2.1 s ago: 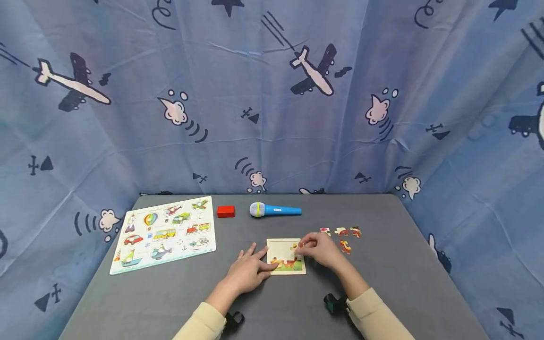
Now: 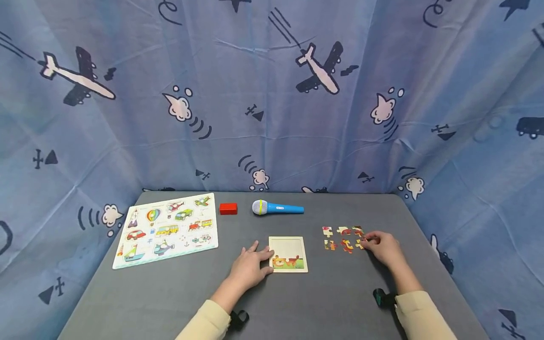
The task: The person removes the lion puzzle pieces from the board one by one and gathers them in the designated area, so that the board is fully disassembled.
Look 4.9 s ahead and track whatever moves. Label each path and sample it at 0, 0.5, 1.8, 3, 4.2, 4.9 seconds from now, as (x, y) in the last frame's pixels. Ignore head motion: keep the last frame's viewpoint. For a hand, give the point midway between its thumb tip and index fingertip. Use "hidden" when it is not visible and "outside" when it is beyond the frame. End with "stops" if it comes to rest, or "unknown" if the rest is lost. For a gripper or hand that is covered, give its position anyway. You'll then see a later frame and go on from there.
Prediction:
orange lion face jigsaw piece: (278, 263) (278, 263) (278, 263) (278, 262) (301, 249) (335, 259)
right hand: (372, 240) (363, 229) (300, 245) (284, 264) (310, 249) (343, 256)

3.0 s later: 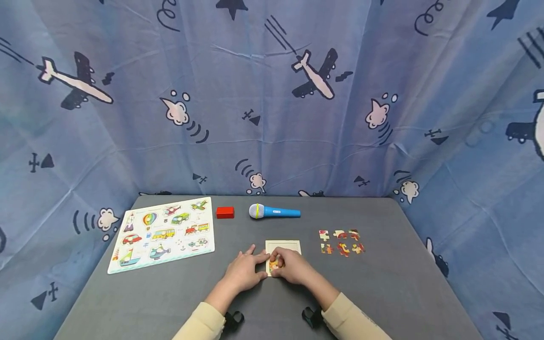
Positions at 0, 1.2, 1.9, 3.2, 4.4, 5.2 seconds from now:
orange lion face jigsaw piece: (275, 265) (297, 252) (331, 262) stops
right hand: (281, 267) (306, 252) (339, 258) (322, 249) (290, 267) (292, 264)

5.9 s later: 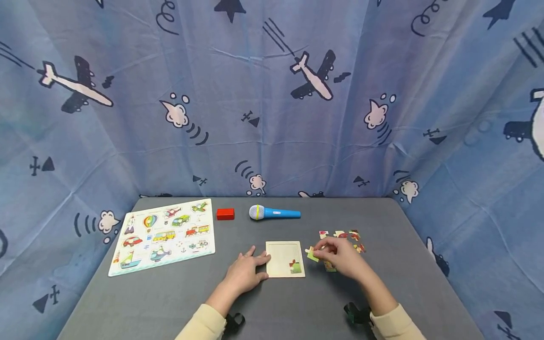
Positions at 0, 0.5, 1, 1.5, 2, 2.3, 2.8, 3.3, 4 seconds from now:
green and orange jigsaw edge piece: (313, 254) (337, 258) (347, 263) stops
right hand: (322, 252) (347, 253) (357, 259) (359, 260) (355, 249) (341, 245) (316, 249) (304, 261) (303, 264)

